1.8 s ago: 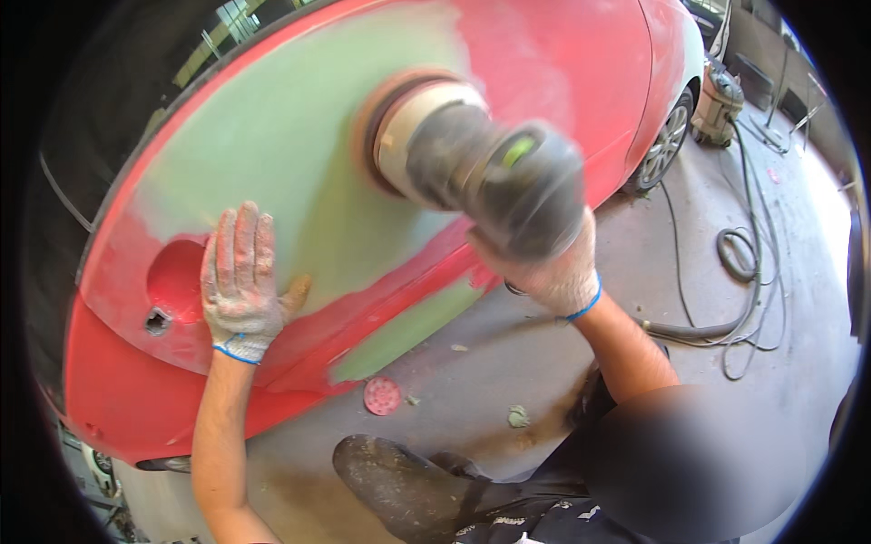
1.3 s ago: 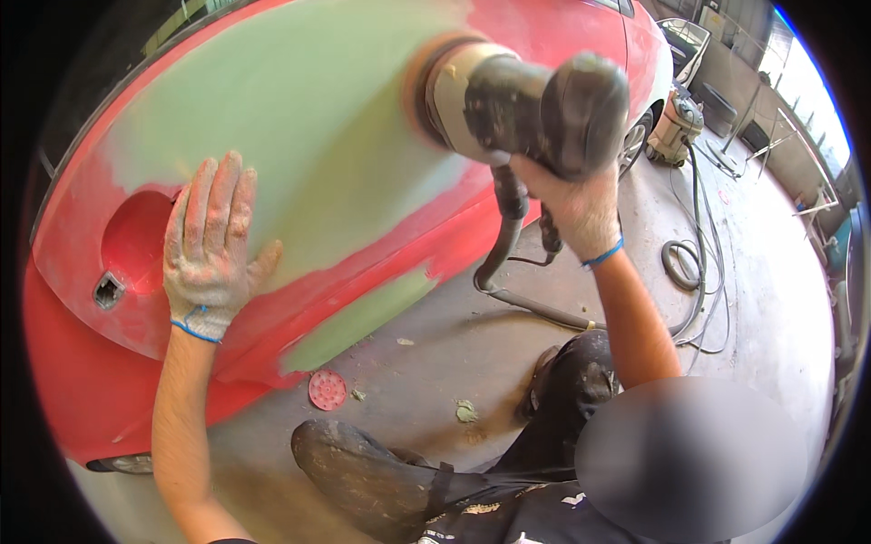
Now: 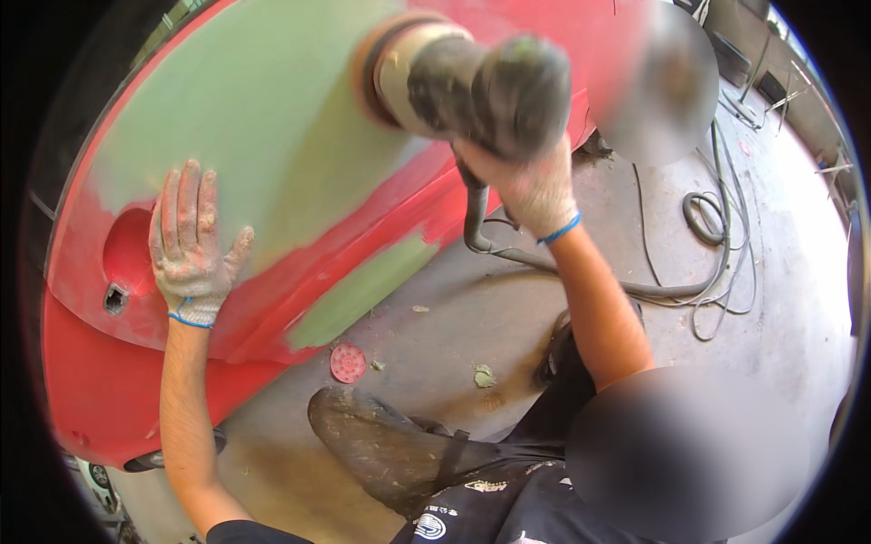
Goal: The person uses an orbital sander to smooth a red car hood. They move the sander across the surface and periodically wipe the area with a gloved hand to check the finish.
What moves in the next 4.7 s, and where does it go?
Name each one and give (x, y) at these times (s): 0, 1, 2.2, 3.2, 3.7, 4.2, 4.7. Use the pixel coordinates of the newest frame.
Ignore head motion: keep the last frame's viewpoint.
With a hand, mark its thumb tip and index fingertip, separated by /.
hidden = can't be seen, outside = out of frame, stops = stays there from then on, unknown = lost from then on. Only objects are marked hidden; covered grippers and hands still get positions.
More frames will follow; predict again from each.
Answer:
grey and white orbital sander: (460, 90) (597, 101) (592, 105) (601, 122) (604, 105) (594, 82) (588, 78)
left hand: (231, 218)/(203, 169) (383, 79)/outside (352, 41)/outside (396, 176)/(433, 120) (343, 124)/(380, 44) (299, 112)/(305, 13) (413, 41)/outside
right hand: (457, 140)/(488, 79) (593, 121)/(584, 130) (592, 119)/(580, 130) (597, 97)/(590, 102) (606, 119)/(590, 130) (593, 118)/(582, 125) (587, 119)/(576, 128)

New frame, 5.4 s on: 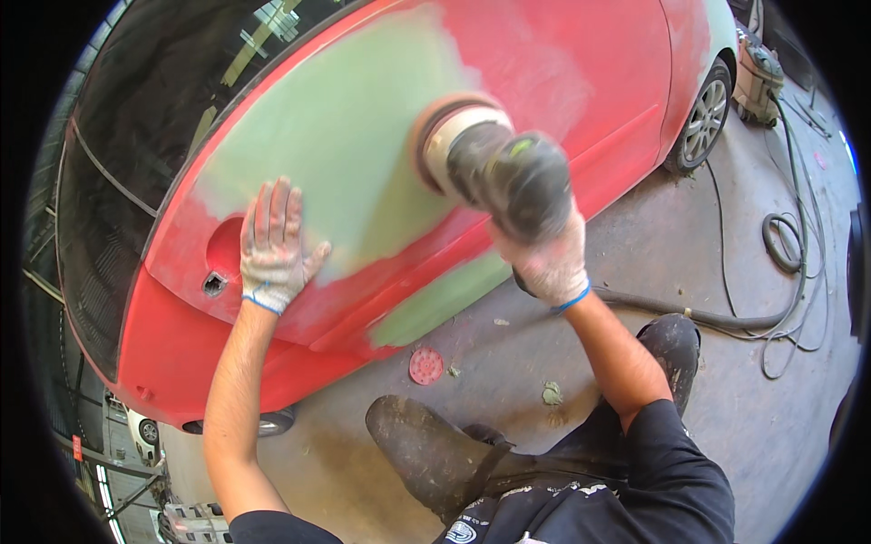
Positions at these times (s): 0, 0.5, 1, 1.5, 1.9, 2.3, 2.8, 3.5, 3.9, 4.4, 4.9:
grey and white orbital sander: (487, 169) (484, 111) (409, 54) (461, 27) (430, 46) (533, 60) (489, 117) (430, 124) (479, 149) (621, 101) (665, 114)
left hand: (320, 240)/(292, 186) (334, 251)/(304, 212) (331, 244)/(311, 205) (276, 264)/(258, 237) (277, 267)/(259, 242) (275, 268)/(258, 243) (270, 269)/(253, 245) (266, 269)/(245, 246) (320, 185)/(274, 136) (431, 101)/(412, 26) (377, 174)/(357, 95)
right hand: (489, 224)/(521, 161) (494, 168)/(511, 109) (437, 101)/(466, 85) (478, 62)/(511, 67) (446, 69)/(475, 71) (546, 99)/(560, 103) (496, 170)/(512, 126) (439, 186)/(473, 102) (487, 200)/(520, 136) (602, 93)/(614, 84) (652, 90)/(652, 95)

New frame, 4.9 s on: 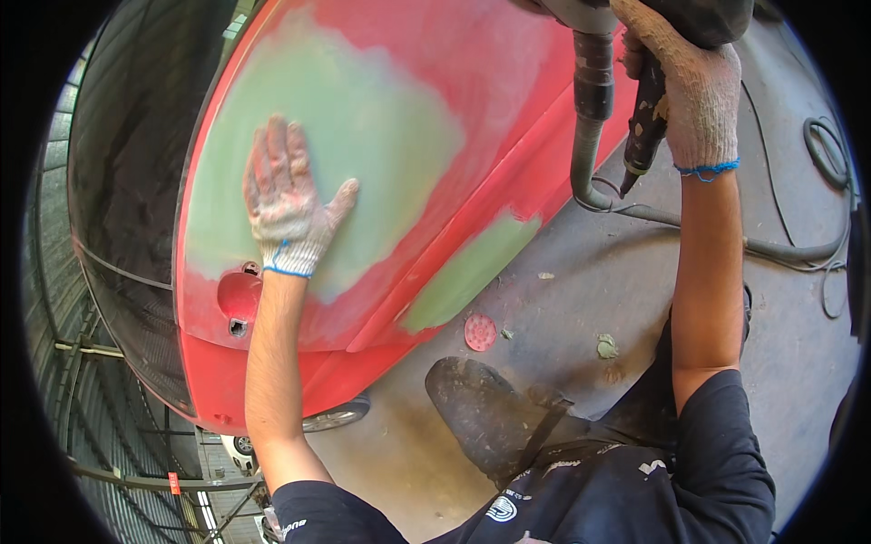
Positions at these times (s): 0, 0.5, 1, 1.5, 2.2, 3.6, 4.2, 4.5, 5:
grey and white orbital sander: (626, 14) (607, 27) (588, 51) (588, 40) (602, 15) (380, 217) (310, 40) (192, 222) (235, 104)
right hand: outside outside (557, 7)/outside outside outside/(571, 3) (427, 254)/(402, 181) (329, 63)/(379, 54) (202, 246)/(204, 207) (195, 120)/(227, 78)

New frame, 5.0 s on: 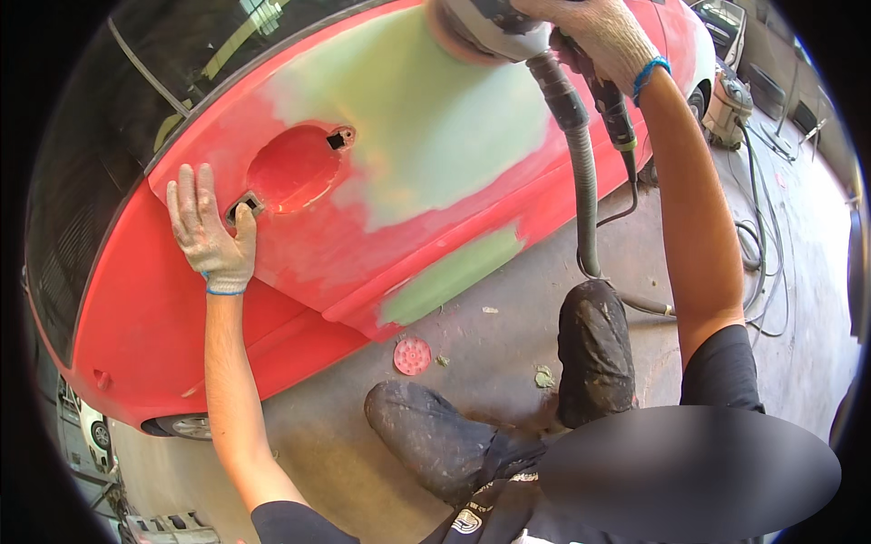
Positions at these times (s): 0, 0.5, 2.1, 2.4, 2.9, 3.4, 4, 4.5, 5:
grey and white orbital sander: (501, 19) (281, 68) (570, 87) (582, 76) (548, 153) (619, 138) (661, 155) stops
left hand: (237, 201)/(201, 169) (236, 203)/(208, 168) (374, 71)/(345, 16) (387, 72)/(357, 12) (391, 68)/(371, 9) (518, 96)/(538, 38) (494, 94)/(506, 25) (491, 70)/outside (386, 255)/(432, 227)
right hand: outside (257, 104)/(289, 84) (567, 121)/(585, 91) (573, 88)/(587, 67) (540, 188)/(559, 150) (612, 164)/(611, 167) (651, 180)/(646, 180) stops

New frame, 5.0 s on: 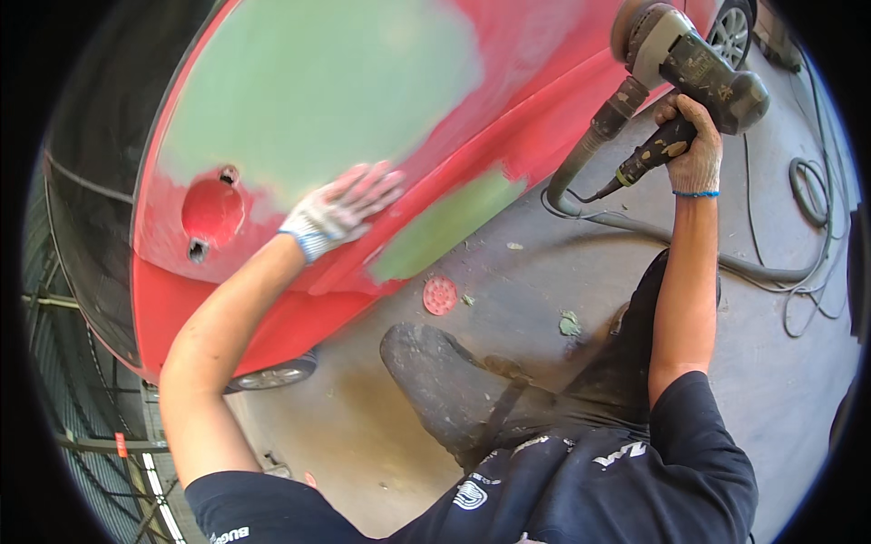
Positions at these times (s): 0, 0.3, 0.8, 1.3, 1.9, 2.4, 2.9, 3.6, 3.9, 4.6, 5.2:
grey and white orbital sander: (691, 68) (688, 58) (697, 92) (559, 153) (430, 176) (435, 123) (508, 65) (470, 114) (390, 123) (419, 166) (499, 67)
left hand: (363, 217)/(399, 183) (330, 161)/(338, 102) (337, 309)/(358, 268) (482, 343)/(460, 295) (449, 237)/(458, 216) (461, 195)/(471, 184) (518, 139)/(523, 136) (522, 194)/(534, 195) (464, 197)/(481, 198) (483, 224)/(496, 227) (520, 177)/(529, 184)
right hand: (684, 98)/(676, 96) (689, 95)/(681, 92) (700, 133)/(687, 130) (571, 187)/(585, 175) (418, 168)/(448, 136) (409, 113)/(475, 71) (516, 12)/(535, 27) (464, 53)/(502, 33) (435, 68)/(467, 45) (496, 139)/(475, 123) (477, 55)/(499, 28)

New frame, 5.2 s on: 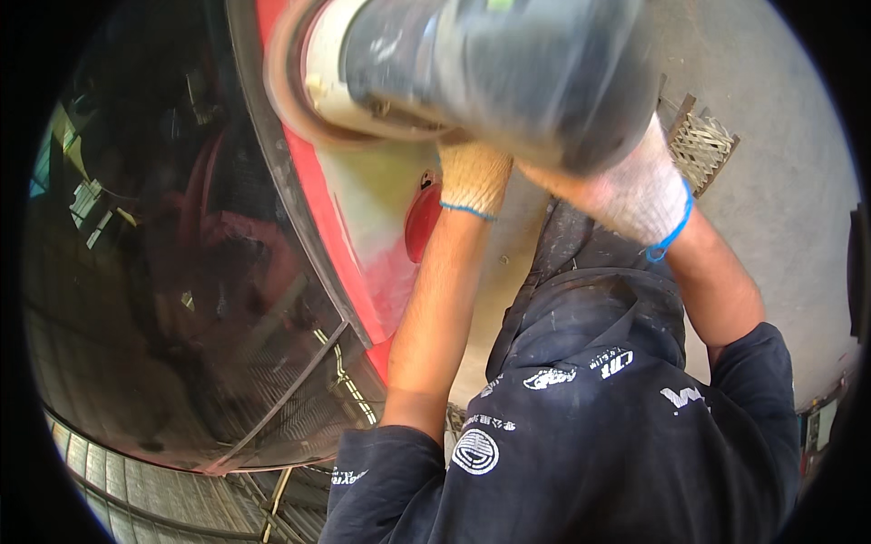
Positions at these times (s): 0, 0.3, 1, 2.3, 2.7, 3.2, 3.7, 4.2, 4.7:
grey and white orbital sander: (456, 65) (420, 226) (547, 24) (488, 262) (465, 303) (525, 116) (459, 320) (480, 193) (453, 277)
left hand: (543, 131)/(544, 117) (525, 198)/(528, 184) (579, 61)/(575, 61) (563, 221)/(540, 196) (548, 266)/(521, 244) (550, 128)/(505, 89) (520, 286)/(455, 288) (577, 150)/(525, 106) (553, 253)/(520, 223)
right hand: (520, 172)/(483, 94) (489, 247)/(458, 176) (576, 73)/(570, 18) (512, 339)/(478, 250) (516, 347)/(475, 283) (566, 268)/(545, 171) (529, 363)/(474, 307) (508, 307)/(504, 142) (511, 339)/(480, 237)

